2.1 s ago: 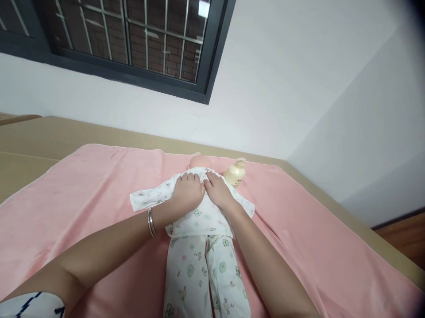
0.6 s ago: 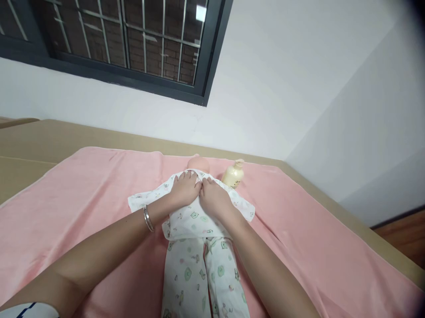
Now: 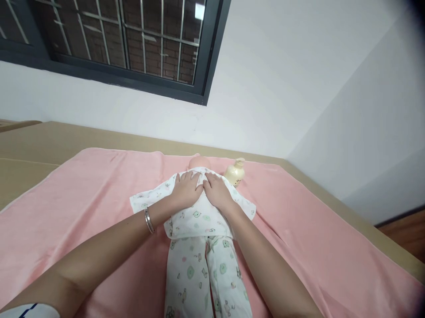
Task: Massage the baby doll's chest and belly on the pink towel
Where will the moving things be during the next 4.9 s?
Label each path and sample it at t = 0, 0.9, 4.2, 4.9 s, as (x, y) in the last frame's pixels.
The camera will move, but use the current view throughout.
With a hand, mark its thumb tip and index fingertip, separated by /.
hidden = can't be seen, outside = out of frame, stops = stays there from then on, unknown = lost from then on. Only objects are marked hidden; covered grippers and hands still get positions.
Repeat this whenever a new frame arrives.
right hand: (206, 179)/(202, 176) (207, 182)/(200, 172) (198, 186)/(197, 176) (198, 186)/(197, 176)

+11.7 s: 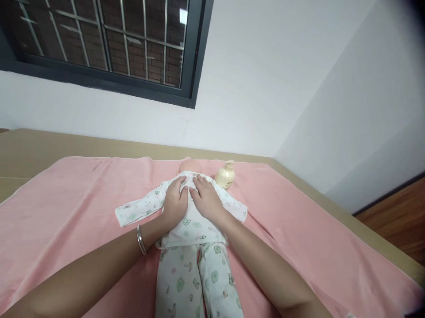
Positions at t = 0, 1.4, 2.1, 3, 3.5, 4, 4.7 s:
right hand: (190, 189)/(192, 178) (195, 190)/(194, 190) (197, 187)/(194, 189) (195, 184)/(197, 177) (193, 193)/(192, 187) (194, 190)/(193, 184) (196, 186)/(195, 185)

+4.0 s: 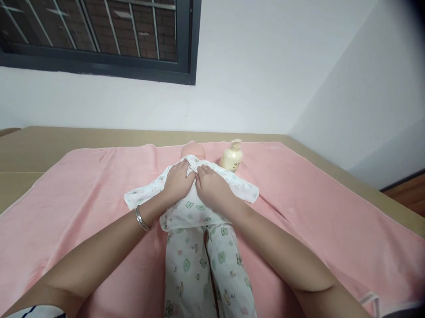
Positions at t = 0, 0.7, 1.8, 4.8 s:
left hand: (192, 171)/(192, 163) (192, 170)/(192, 163) (193, 174)/(190, 167) (208, 142)/(213, 138)
right hand: (198, 174)/(197, 168) (199, 170)/(199, 169) (199, 174)/(198, 165) (256, 139)/(260, 111)

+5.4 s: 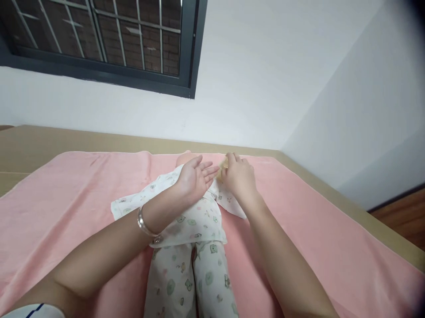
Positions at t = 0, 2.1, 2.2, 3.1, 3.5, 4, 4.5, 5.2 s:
right hand: (227, 166)/(227, 158) (144, 270)/(163, 175) (153, 240)/(177, 163) (187, 186)/(190, 174) (188, 185)/(189, 175) (189, 180)/(192, 176) (189, 182)/(193, 170) (192, 182)/(190, 177)

